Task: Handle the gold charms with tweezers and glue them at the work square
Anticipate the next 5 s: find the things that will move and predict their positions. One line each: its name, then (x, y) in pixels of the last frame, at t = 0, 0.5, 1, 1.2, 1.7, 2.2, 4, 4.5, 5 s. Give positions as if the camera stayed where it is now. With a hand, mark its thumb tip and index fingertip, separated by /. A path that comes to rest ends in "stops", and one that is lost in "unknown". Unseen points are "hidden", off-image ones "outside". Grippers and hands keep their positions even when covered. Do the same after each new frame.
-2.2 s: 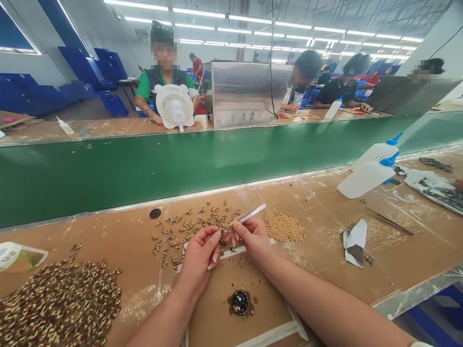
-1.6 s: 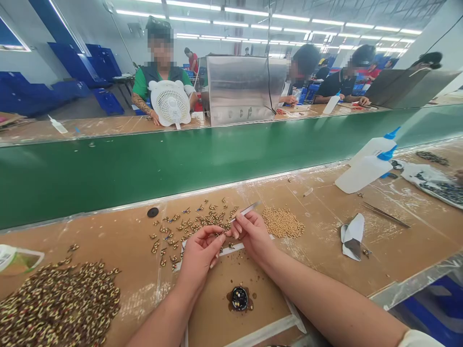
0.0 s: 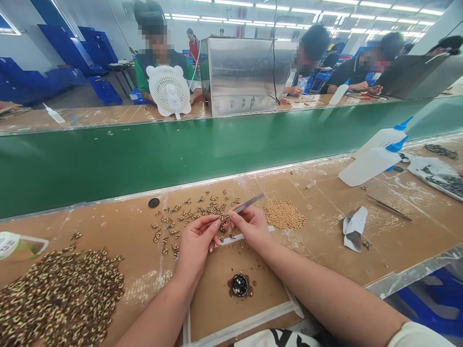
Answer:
metal tweezers: (245, 205) (244, 205) (245, 207) (244, 208) (257, 201) (289, 294) (239, 225) (230, 225) (224, 226)
small gold charm: (221, 218) (221, 218) (221, 219) (223, 219) (217, 217) (220, 216) (215, 228) (208, 226) (201, 225)
left hand: (224, 219)/(221, 218) (223, 220)/(219, 220) (222, 219)/(220, 218) (225, 222)/(222, 220) (219, 218)/(216, 214) (221, 218)/(218, 214) (215, 223)/(213, 235) unknown
right hand: (228, 212)/(229, 217) (229, 210)/(229, 217) (227, 211)/(228, 219) (226, 214)/(227, 221) (245, 196)/(236, 204) (265, 308)/(264, 307) (218, 230)/(218, 232) unknown

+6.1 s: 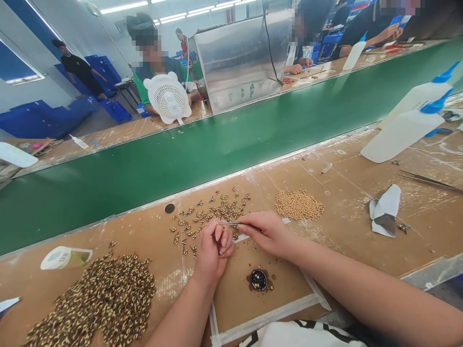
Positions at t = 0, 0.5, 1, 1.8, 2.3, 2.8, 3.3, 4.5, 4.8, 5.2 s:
metal tweezers: (237, 225) (240, 225) (242, 224) (286, 284) (286, 285) (280, 256) (257, 225) stops
small gold charm: (219, 224) (223, 224) (222, 222) (228, 218) (227, 214) (232, 216) (231, 217) (241, 221) stops
left hand: (220, 217)/(218, 239) (224, 218)/(219, 239) (221, 217)/(219, 237) (227, 218)/(230, 215) (227, 213)/(227, 214) (233, 219)/(231, 215) (233, 219)/(231, 218) (242, 221)/(240, 220) stops
right hand: (240, 227)/(233, 227) (242, 228)/(235, 225) (240, 227)/(234, 229) (292, 290)/(290, 289) (292, 290)/(289, 288) (278, 261)/(278, 265) (259, 228)/(259, 233) (259, 225)/(256, 227) stops

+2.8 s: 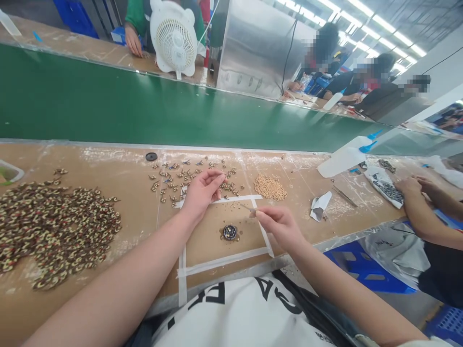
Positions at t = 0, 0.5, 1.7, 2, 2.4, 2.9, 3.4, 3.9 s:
metal tweezers: (255, 212) (243, 187) (242, 191) (242, 190) stops
right hand: (255, 214)/(251, 220) (247, 188)/(241, 196) (242, 190)/(237, 194) (242, 190)/(237, 194) (242, 191)/(236, 193) (241, 192)/(235, 196) stops

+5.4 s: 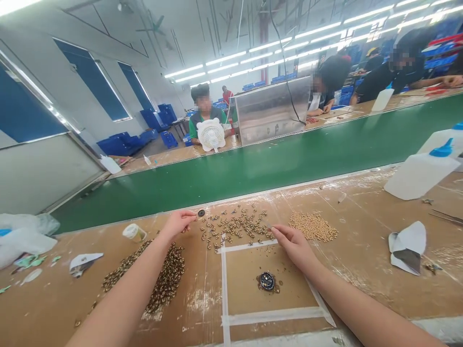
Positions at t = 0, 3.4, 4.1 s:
metal tweezers: (273, 230) (302, 210) (299, 209)
left hand: (201, 217)/(197, 217) (229, 220)/(227, 214) (232, 223)/(235, 227)
right hand: (271, 229)/(265, 232) (298, 213)/(295, 211) (299, 209)/(301, 214)

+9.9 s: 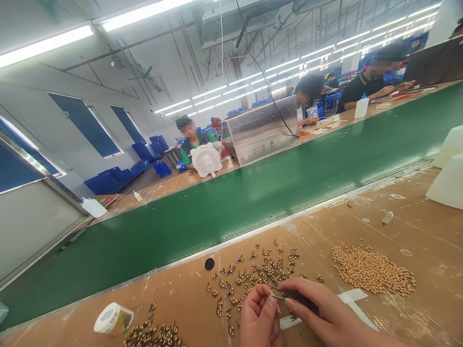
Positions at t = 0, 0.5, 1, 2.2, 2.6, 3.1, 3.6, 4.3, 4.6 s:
small beige bead: hidden hidden hidden (274, 299) (274, 296) (275, 293) (278, 290) (283, 295) (285, 295)
left hand: (271, 294)/(271, 297) (269, 291)/(271, 302) (268, 289)/(272, 301) (270, 286)/(275, 306) (272, 285)/(278, 307) (272, 284)/(276, 299) (276, 287)/(283, 305) (280, 289)/(285, 309) (282, 290)/(286, 311)
right hand: (285, 299)/(276, 292) (285, 299)/(276, 293) (286, 299)/(278, 297) (290, 304)/(285, 303) (291, 300)/(285, 298) (291, 298)/(285, 294) (293, 294)/(288, 293) (296, 296)/(293, 297) (297, 296)/(294, 297)

